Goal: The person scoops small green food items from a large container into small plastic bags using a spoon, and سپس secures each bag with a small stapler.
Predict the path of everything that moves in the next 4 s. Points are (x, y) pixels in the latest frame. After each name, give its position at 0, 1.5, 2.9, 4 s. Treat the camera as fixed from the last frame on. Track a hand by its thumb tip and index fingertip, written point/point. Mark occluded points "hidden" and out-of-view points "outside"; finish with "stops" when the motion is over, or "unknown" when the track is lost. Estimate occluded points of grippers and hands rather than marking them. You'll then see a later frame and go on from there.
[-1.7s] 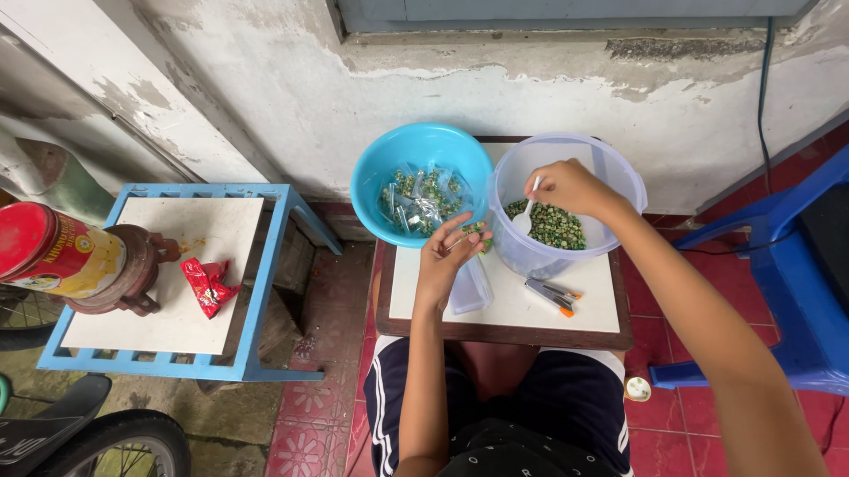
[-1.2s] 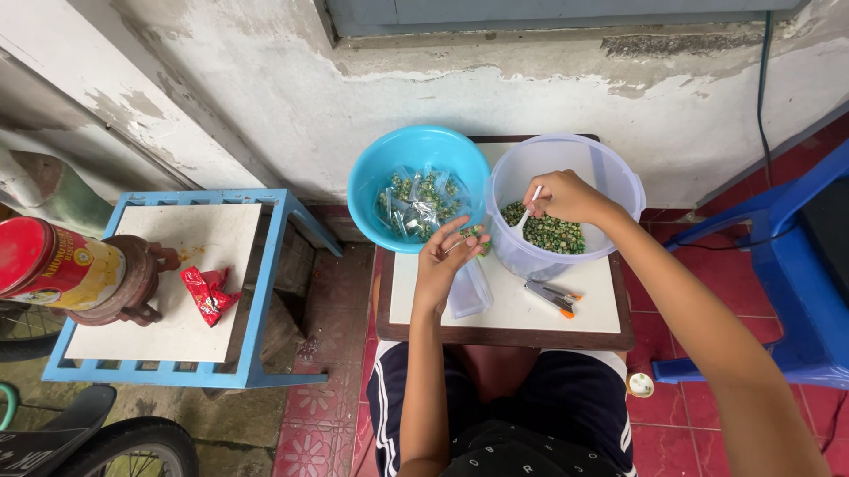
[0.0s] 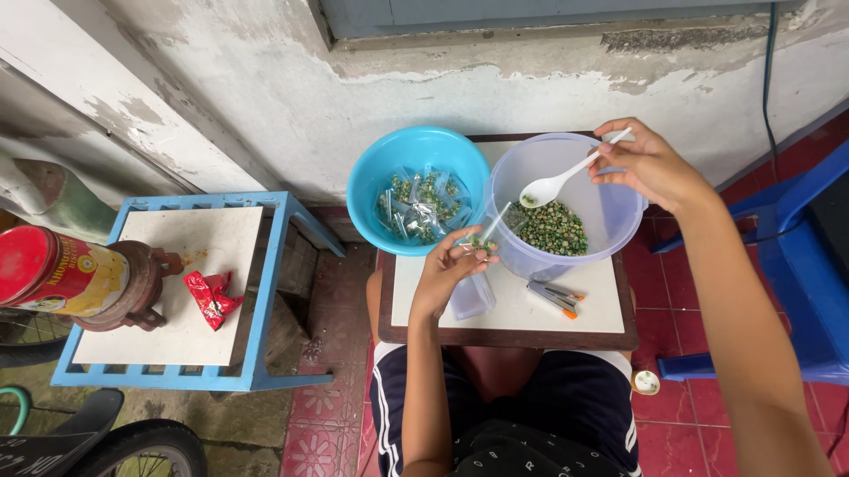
white plastic spoon: (568, 175) (573, 171) hidden (536, 243)
small plastic bag of green peas: (483, 241) (506, 259) (531, 212) (519, 268)
left hand: (483, 256)/(482, 228) (501, 250)/(509, 240) (534, 221)/(528, 208) (497, 248)/(511, 232)
right hand: (601, 150)/(595, 136) (614, 149)/(608, 147) (537, 227)/(539, 212) (539, 257)/(533, 256)

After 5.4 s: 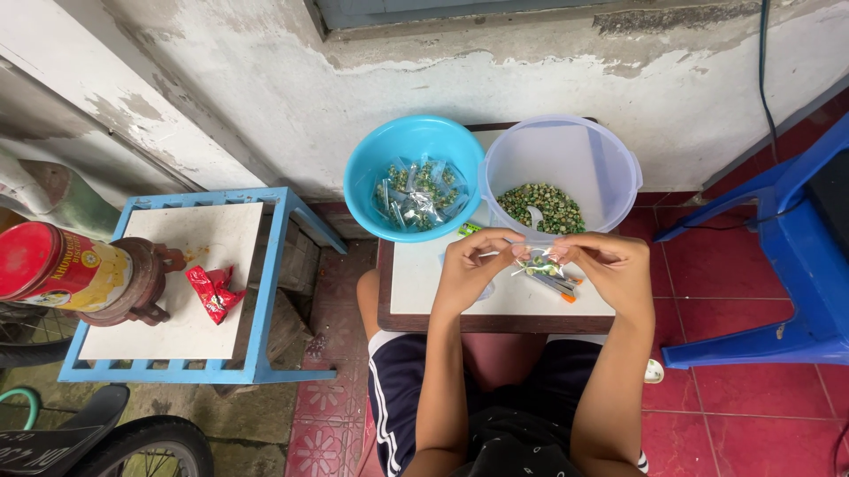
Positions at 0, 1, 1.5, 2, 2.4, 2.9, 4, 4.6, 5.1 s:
metal stapler with orange tips: (554, 282) (554, 282) (554, 282) (554, 282) (554, 282) (554, 282) (562, 286) (593, 270) (588, 191)
small plastic bag of green peas: (537, 261) (537, 256) (534, 259) (551, 248) (547, 249) (528, 236) (507, 229) (501, 229) (522, 232)
left hand: (520, 249)/(522, 233) (521, 259)/(522, 240) (518, 257)/(515, 230) (550, 248)/(541, 217) (543, 246)/(545, 238) (521, 231)/(521, 227) (503, 221)/(501, 217) (491, 226)/(495, 219) (513, 235)/(516, 224)
right hand: (561, 247)/(560, 240) (554, 256)/(555, 239) (554, 258)/(554, 247) (570, 248)/(573, 236) (565, 251)/(566, 235) (575, 302)/(580, 274) (570, 307)/(579, 291) (605, 316)/(586, 288) (558, 245)/(569, 208)

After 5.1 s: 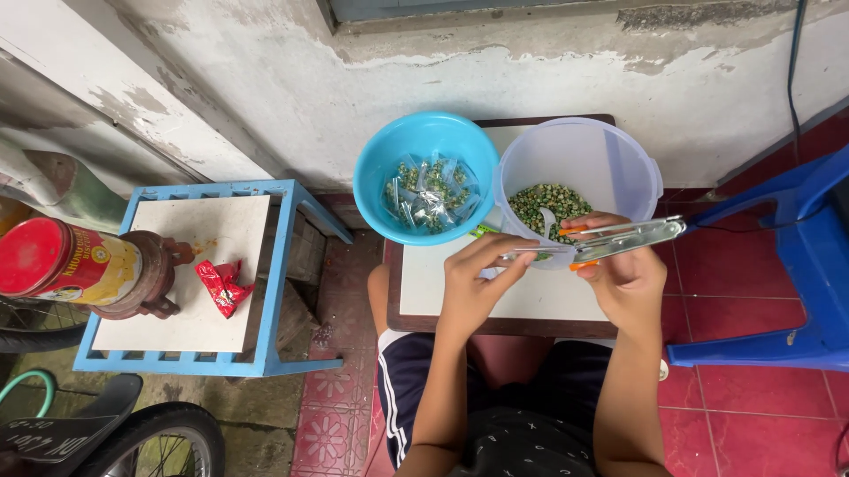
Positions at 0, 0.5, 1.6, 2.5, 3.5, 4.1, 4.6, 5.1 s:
metal stapler with orange tips: (626, 240) (578, 200) (595, 218) (595, 228) (638, 256) (598, 303) (582, 276) (576, 270)
small plastic bag of green peas: (541, 253) (531, 228) (537, 237) (546, 247) (538, 244) (504, 221) (503, 221) (448, 193)
left hand: (532, 255)/(535, 244) (526, 234)/(529, 224) (524, 239)/(526, 226) (536, 245)/(544, 234) (548, 255)/(542, 231) (513, 230)/(504, 215) (517, 230)/(503, 215) (468, 208)/(442, 185)
right hand: (578, 267)/(591, 226) (549, 249)/(560, 216) (557, 251)/(569, 231) (557, 254)/(567, 231) (584, 277)/(614, 241) (614, 329)/(608, 307) (588, 301)/(590, 271) (674, 236)/(676, 226)

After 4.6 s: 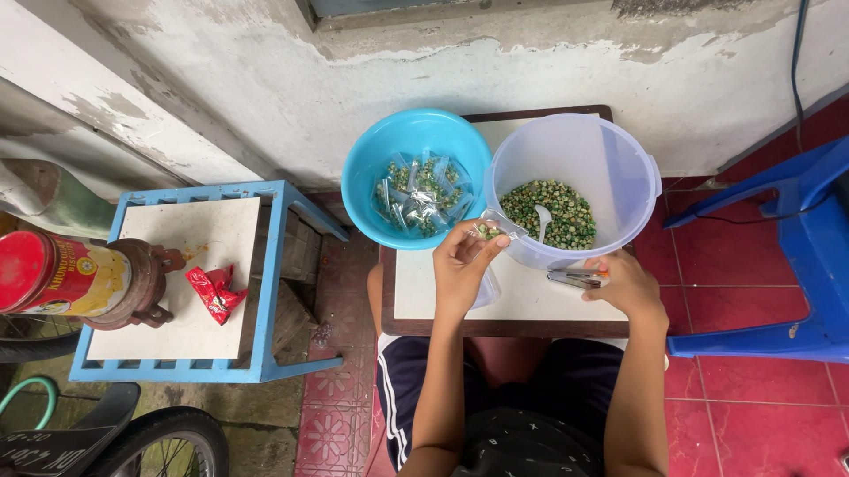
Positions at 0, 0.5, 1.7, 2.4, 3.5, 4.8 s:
small plastic bag of green peas: (494, 229) (437, 201) hidden hidden hidden hidden
small empty clear plastic bag: hidden hidden hidden (464, 266) (493, 249) (509, 232)
left hand: (508, 239)/(493, 223) (458, 216)/(430, 193) (481, 289)/(479, 275) (475, 280)/(474, 280) (449, 241)/(475, 240) (517, 252)/(483, 201)
right hand: (585, 302)/(586, 271) (669, 241)/(671, 230) (565, 253)/(562, 249) (565, 254)/(562, 250) (555, 256)/(554, 225) (545, 255)/(554, 251)

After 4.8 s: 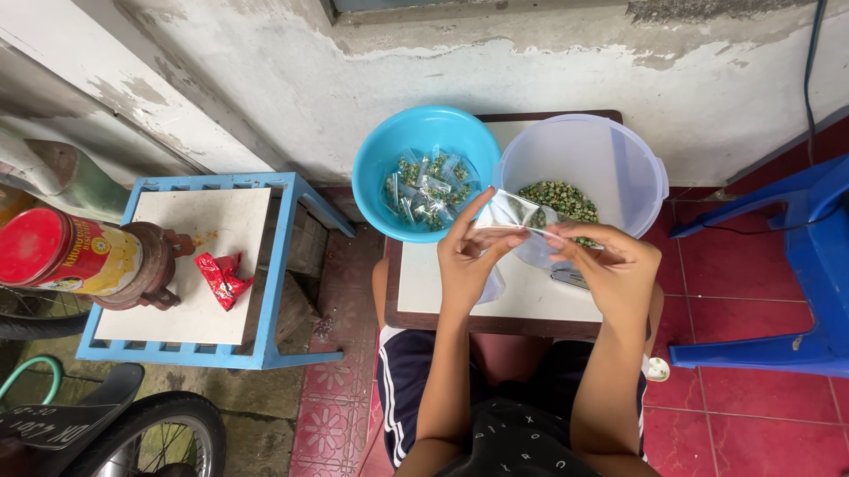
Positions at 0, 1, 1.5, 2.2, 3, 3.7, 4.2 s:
white plastic spoon: (551, 215) (551, 215) (551, 215) (551, 199) (550, 187) (544, 181) (555, 177)
small empty clear plastic bag: (515, 219) (527, 254) (522, 265) (466, 233) (456, 242) (459, 241) (476, 229)
left hand: (522, 239)/(491, 188) (514, 255)/(515, 231) (505, 282)/(519, 252) (474, 252)/(461, 224) (465, 258)/(455, 235) (462, 259)/(454, 236) (476, 248)/(471, 228)
right hand: (549, 243)/(559, 239) (529, 278)/(523, 245) (532, 284)/(525, 265) (526, 222)/(576, 225) (559, 191)/(566, 198) (560, 178)/(561, 187) (573, 181)/(555, 176)

